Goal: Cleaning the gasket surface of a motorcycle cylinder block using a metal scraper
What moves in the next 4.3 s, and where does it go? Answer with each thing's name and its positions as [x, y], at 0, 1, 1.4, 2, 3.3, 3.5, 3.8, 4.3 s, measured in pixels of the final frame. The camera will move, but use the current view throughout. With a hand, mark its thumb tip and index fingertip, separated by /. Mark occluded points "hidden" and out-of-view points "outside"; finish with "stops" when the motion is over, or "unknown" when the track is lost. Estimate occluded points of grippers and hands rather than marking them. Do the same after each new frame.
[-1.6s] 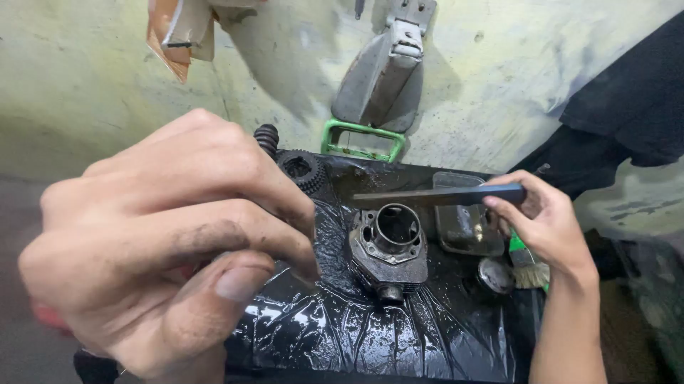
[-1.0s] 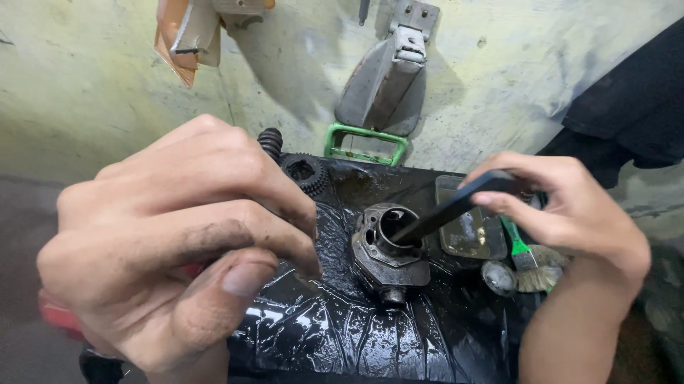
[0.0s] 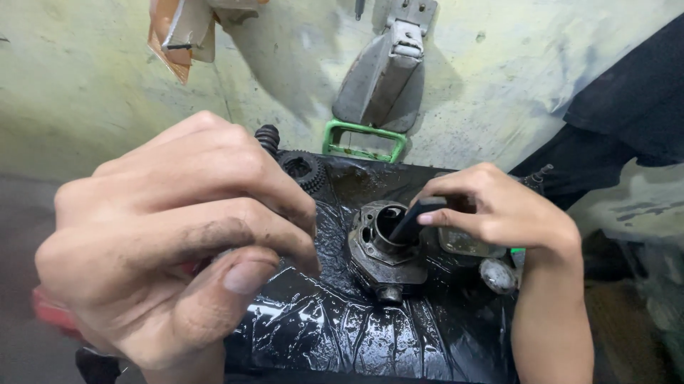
flat dark metal scraper: [413, 222] [409, 215] [400, 203] [395, 195] [416, 199] [422, 202] [419, 210] [415, 220]
left hand: [262, 264]/[305, 257] [262, 273]/[302, 268] [245, 281]/[297, 275] [237, 284]/[292, 277] [232, 310]/[289, 285] [234, 290]/[289, 277] [245, 268]/[298, 274] [260, 257]/[304, 270]
right hand: [421, 218]/[413, 211] [414, 196]/[402, 195] [402, 181]/[404, 179] [393, 180]/[407, 161] [409, 179]/[429, 172] [426, 193]/[445, 178] [433, 195]/[428, 164] [418, 208]/[399, 196]

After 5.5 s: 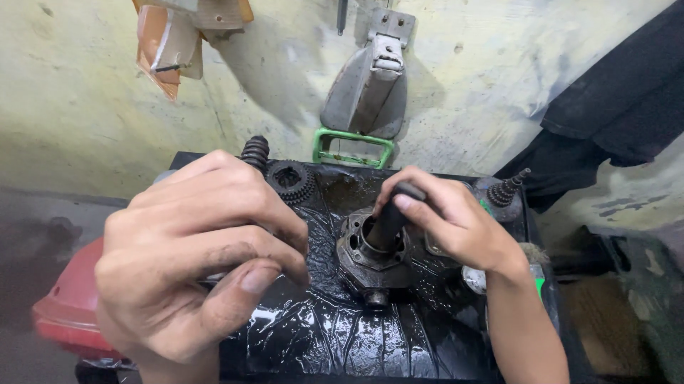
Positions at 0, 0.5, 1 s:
flat dark metal scraper: [392, 218] [385, 221] [378, 225]
left hand: [268, 266]/[298, 276] [255, 300]/[291, 290] unknown
right hand: [398, 198]/[382, 204] [385, 207]/[373, 207] [375, 222]/[367, 215]

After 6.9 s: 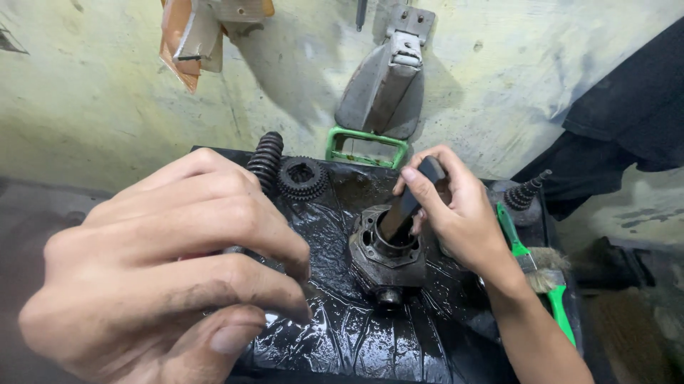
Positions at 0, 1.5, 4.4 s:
left hand: [250, 318]/[298, 294] [237, 329]/[288, 303] unknown
right hand: [407, 173]/[410, 176] [375, 214]/[397, 197] [416, 193]/[418, 168]

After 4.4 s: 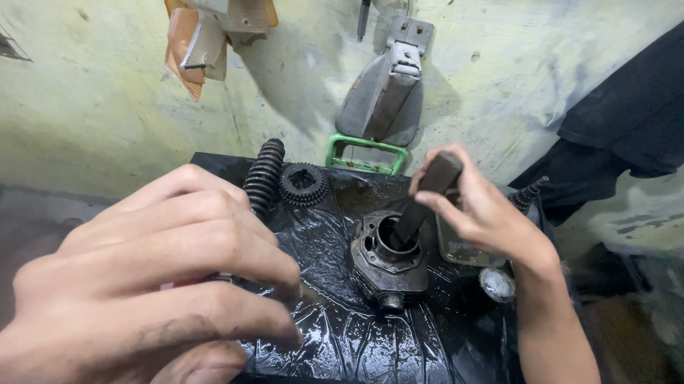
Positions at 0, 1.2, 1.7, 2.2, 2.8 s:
flat dark metal scraper: [421, 204] [416, 217] [411, 213] [402, 201] [413, 199]
right hand: [420, 198]/[421, 173] [426, 197]/[416, 194] [417, 191]/[402, 192] [408, 184]/[410, 172] [412, 188]/[436, 168]

